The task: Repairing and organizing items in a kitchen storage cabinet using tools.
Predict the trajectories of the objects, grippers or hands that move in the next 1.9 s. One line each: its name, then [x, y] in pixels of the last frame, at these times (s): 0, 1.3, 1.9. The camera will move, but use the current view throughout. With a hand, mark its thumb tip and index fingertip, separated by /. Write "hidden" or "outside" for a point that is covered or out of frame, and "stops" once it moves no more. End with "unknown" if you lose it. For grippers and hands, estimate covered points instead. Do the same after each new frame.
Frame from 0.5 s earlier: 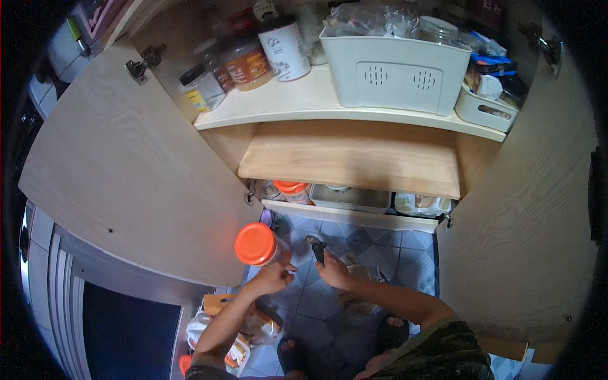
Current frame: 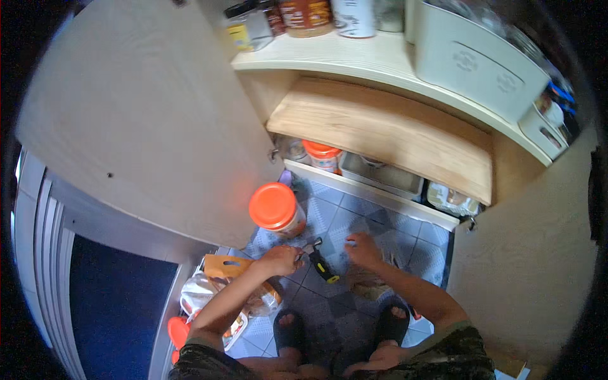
plastic jar with orange lid: [276, 209] [280, 206] [265, 200]
beige cleaning cloth: [369, 280] [363, 267] [266, 174]
left hand: [301, 264]/[296, 256] [291, 231]/[252, 204] [285, 224]/[256, 207]
right hand: [344, 248]/[348, 236] [363, 256]/[361, 248] [276, 203]/[264, 197]

